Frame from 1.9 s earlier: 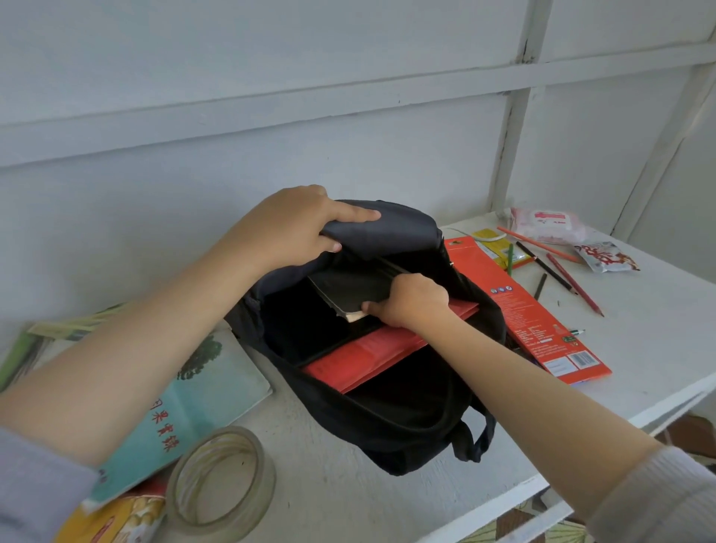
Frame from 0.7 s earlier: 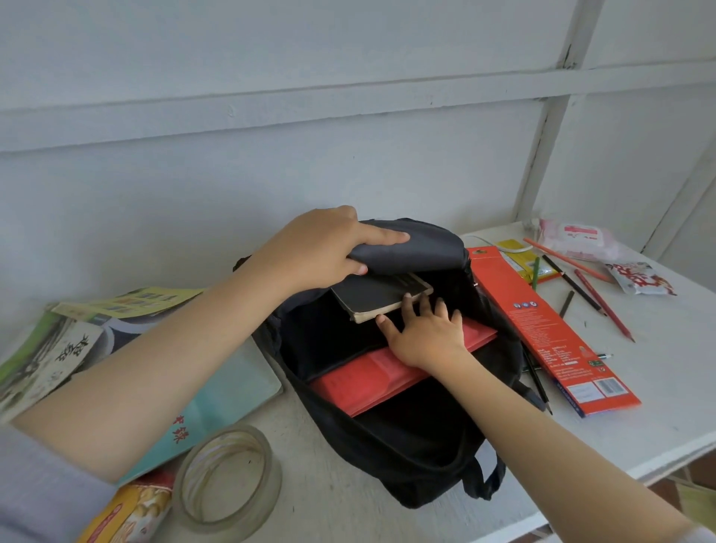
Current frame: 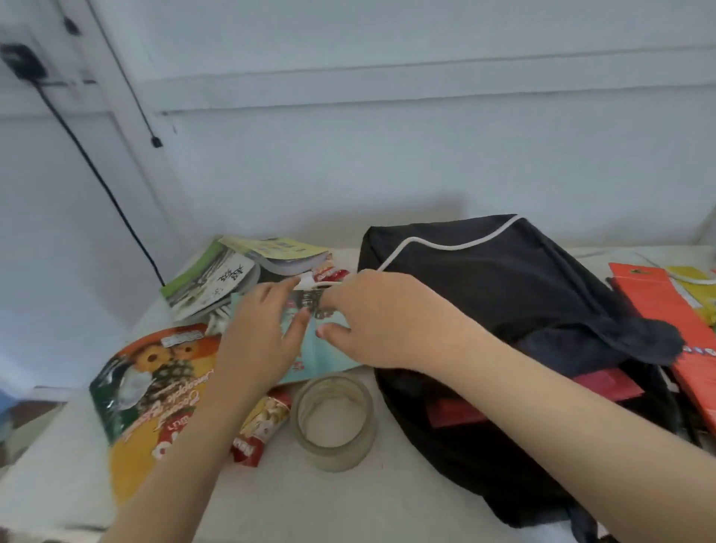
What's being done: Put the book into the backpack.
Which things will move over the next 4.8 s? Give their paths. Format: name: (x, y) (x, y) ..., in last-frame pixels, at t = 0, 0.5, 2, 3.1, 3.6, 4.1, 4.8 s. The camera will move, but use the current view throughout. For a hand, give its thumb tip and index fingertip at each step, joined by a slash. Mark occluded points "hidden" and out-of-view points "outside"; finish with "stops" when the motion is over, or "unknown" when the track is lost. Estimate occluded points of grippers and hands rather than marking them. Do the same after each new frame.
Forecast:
black backpack: (515, 353) (515, 353) (515, 353) (515, 353) (505, 360) (495, 358) (504, 362)
teal book: (313, 336) (293, 335) (358, 216) (702, 363) (702, 373) (679, 377) (678, 400)
left hand: (306, 306)/(300, 273) (259, 361)/(216, 313) (317, 207)/(334, 188) (553, 439)/(582, 465) (535, 394)/(576, 316) (469, 277)/(488, 248) (481, 324)/(530, 290)
right hand: (313, 312)/(322, 305) (312, 317)/(297, 289) (429, 194)/(432, 150) outside outside outside outside

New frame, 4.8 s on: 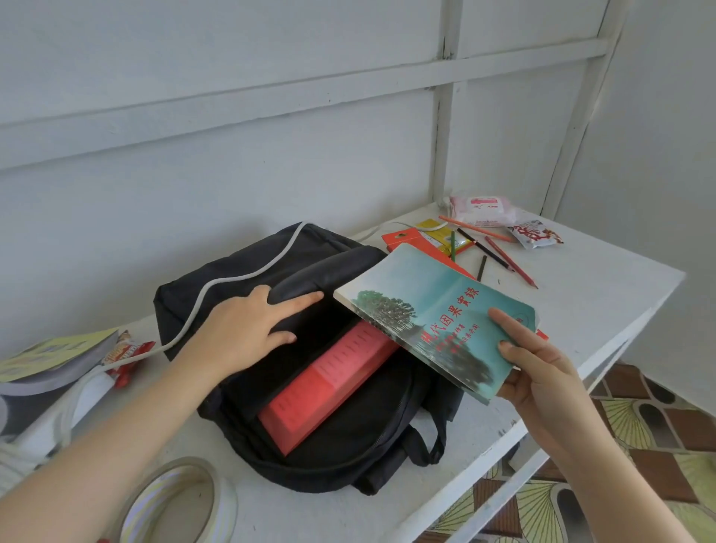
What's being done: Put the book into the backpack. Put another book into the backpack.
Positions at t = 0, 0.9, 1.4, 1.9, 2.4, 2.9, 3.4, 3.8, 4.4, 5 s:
black backpack: (311, 358) (320, 347) (323, 347) (317, 348) (310, 361) stops
teal book: (436, 319) (348, 302) (318, 296) (315, 290) hidden hidden hidden hidden hidden hidden
green and white book: (45, 375) (45, 375) (45, 375) (45, 375) (45, 375) outside outside outside outside (85, 341)
left hand: (300, 330)/(321, 284) (279, 263)/(313, 233) (279, 266)/(313, 235) (280, 274)/(316, 240) (203, 311)/(218, 297) outside outside outside outside outside
right hand: (498, 346)/(487, 313) (387, 308)/(380, 289) (334, 308)/(349, 281) (321, 290)/(368, 263) (162, 420)/(215, 429) outside/(5, 358) outside/(17, 402) outside (46, 215)/outside (179, 291)/(156, 235)

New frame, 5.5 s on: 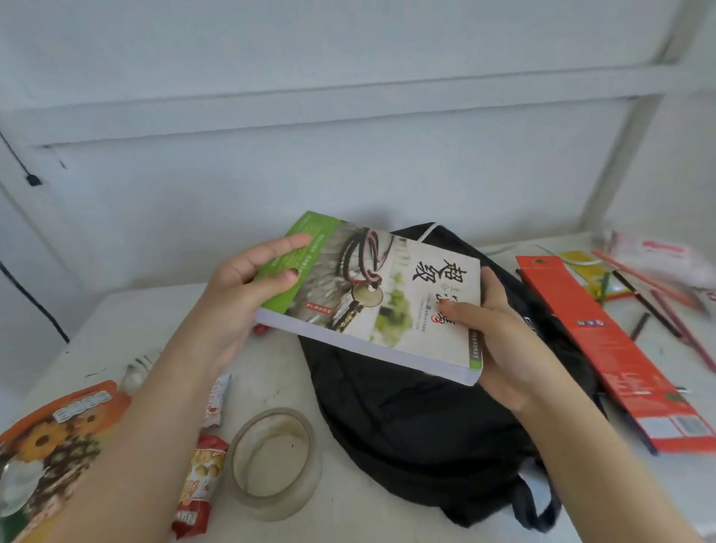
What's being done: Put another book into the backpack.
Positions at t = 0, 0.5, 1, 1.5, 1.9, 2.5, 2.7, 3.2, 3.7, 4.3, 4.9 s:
black backpack: (442, 386) (442, 386) (442, 386) (426, 367) (422, 363) (418, 362) (421, 352) (439, 353) (440, 353) (442, 354) (434, 358)
green and white book: (375, 293) (552, 346) (632, 381) (613, 388) (591, 392) (584, 420) (570, 420) (471, 310) (436, 292) stops
left hand: (296, 273)/(310, 235) (463, 342)/(461, 291) (464, 364)/(486, 371) (450, 355)/(463, 311) (395, 313)/(454, 287) (426, 316)/(466, 271) (422, 288)/(469, 246) (427, 257)/(478, 220) (419, 258)/(468, 221) (415, 254)/(460, 216) (409, 263)/(455, 218)
right hand: (432, 308)/(449, 257) (613, 386)/(666, 326) (706, 441)/outside (683, 447)/outside (657, 449)/outside (660, 480)/outside (649, 474)/(715, 390) (485, 320)/(572, 295) (432, 304)/(497, 286) (408, 305)/(442, 291) (421, 309)/(447, 285)

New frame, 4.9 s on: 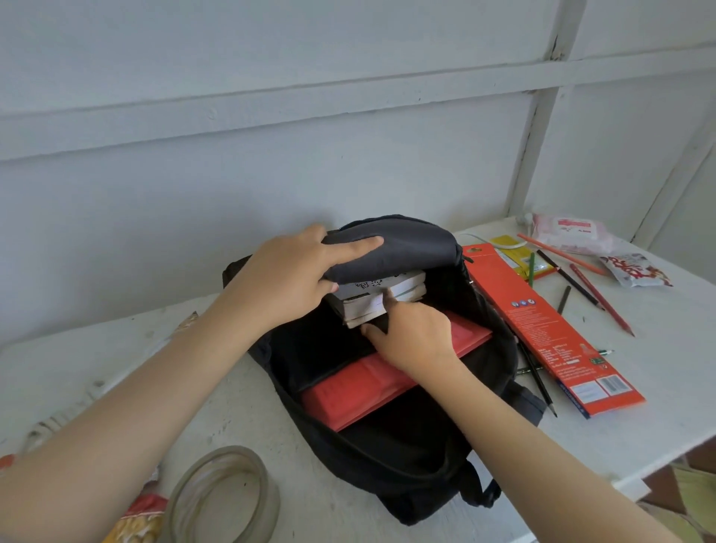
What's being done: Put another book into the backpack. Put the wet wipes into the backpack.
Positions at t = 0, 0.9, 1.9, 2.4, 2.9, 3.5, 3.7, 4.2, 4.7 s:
black backpack: (383, 360) (354, 345) (354, 345) (354, 345) (365, 357) (369, 363) (383, 359) stops
green and white book: (375, 291) hidden hidden hidden hidden hidden (380, 310) stops
pink wet wipes pack: (568, 233) (568, 233) (576, 229) (585, 226) (562, 281) (491, 390) (447, 395) (351, 353) (313, 357)
left hand: (342, 271)/(380, 221) (471, 280)/(460, 275) (474, 271)/(461, 279) (476, 269)/(464, 275) (450, 334)/(447, 328) (358, 369)/(379, 317) (341, 291)/(369, 264) (323, 269)/(354, 241) (317, 283)/(347, 261)
right hand: (363, 314)/(386, 285) (644, 282)/(622, 293) (608, 225)/(608, 230) (624, 235)/(597, 212) (603, 291)/(583, 266) (533, 365)/(507, 355) (497, 372)/(465, 362) (375, 371)/(389, 336) (318, 377)/(312, 344)

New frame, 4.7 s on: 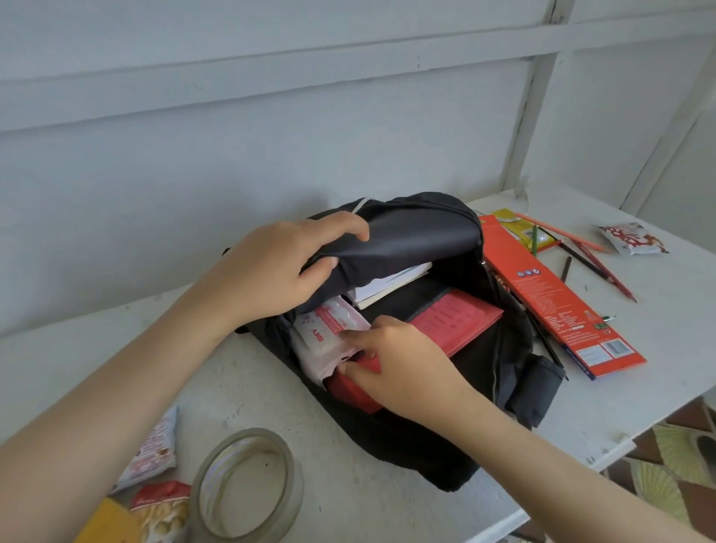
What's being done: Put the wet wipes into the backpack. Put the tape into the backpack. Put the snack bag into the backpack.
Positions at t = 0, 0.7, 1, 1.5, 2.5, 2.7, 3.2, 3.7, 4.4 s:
black backpack: (397, 336) (400, 337) (395, 333) (396, 344) (392, 352) (394, 352) (354, 362) stops
clear tape roll: (246, 487) (246, 487) (246, 487) (271, 488) (449, 311) (447, 304) (433, 322) stops
yellow pineapple biscuit bag: (110, 524) (110, 524) (110, 524) (110, 524) (110, 524) (110, 524) (110, 524) outside outside
left hand: (332, 259)/(365, 235) (312, 265)/(327, 251) (288, 316)/(308, 302) (269, 333)/(290, 312) (319, 304)/(289, 298) (325, 312)/(299, 301) (167, 419)/(170, 387) outside outside
right hand: (337, 356)/(326, 324) (312, 352)/(307, 334) (296, 474)/(286, 448) (306, 539)/(307, 494) (453, 340)/(465, 320) (450, 327)/(463, 307) (264, 445)/(252, 426) outside/(47, 505) outside/(81, 398)

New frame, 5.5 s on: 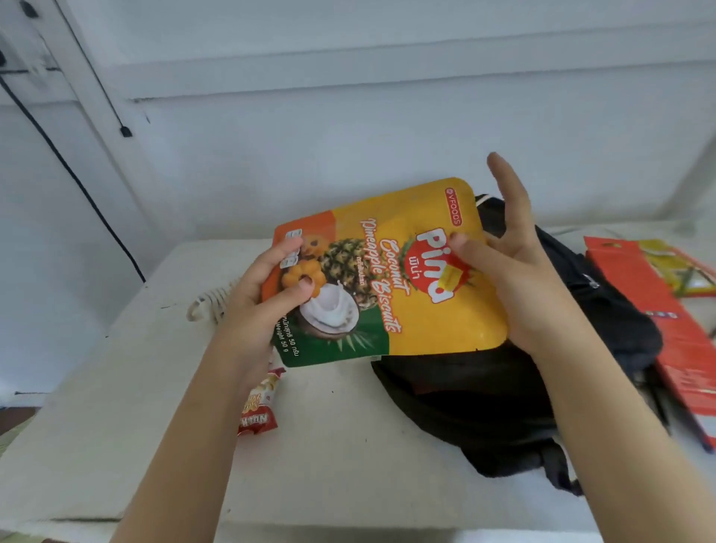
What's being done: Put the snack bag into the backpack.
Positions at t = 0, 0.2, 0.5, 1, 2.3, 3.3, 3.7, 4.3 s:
black backpack: (520, 347) (520, 347) (520, 347) (520, 347) (479, 314) (510, 321) (517, 317) (510, 318)
yellow pineapple biscuit bag: (386, 274) (442, 270) (526, 272) (651, 303) (629, 321) (569, 353) (524, 307) (443, 270)
left hand: (312, 287)/(305, 238) (367, 271)/(364, 219) (453, 227)/(457, 172) (519, 383)/(508, 394) (434, 297)/(476, 277) (455, 225)/(519, 197) (471, 216)/(522, 184) (462, 223)/(510, 192)
right hand: (448, 238)/(476, 162) (485, 285)/(472, 231) (547, 310)/(558, 245) (681, 348)/outside (660, 366)/(697, 324) (579, 355)/(600, 303) (502, 297)/(545, 279) (432, 280)/(466, 260)

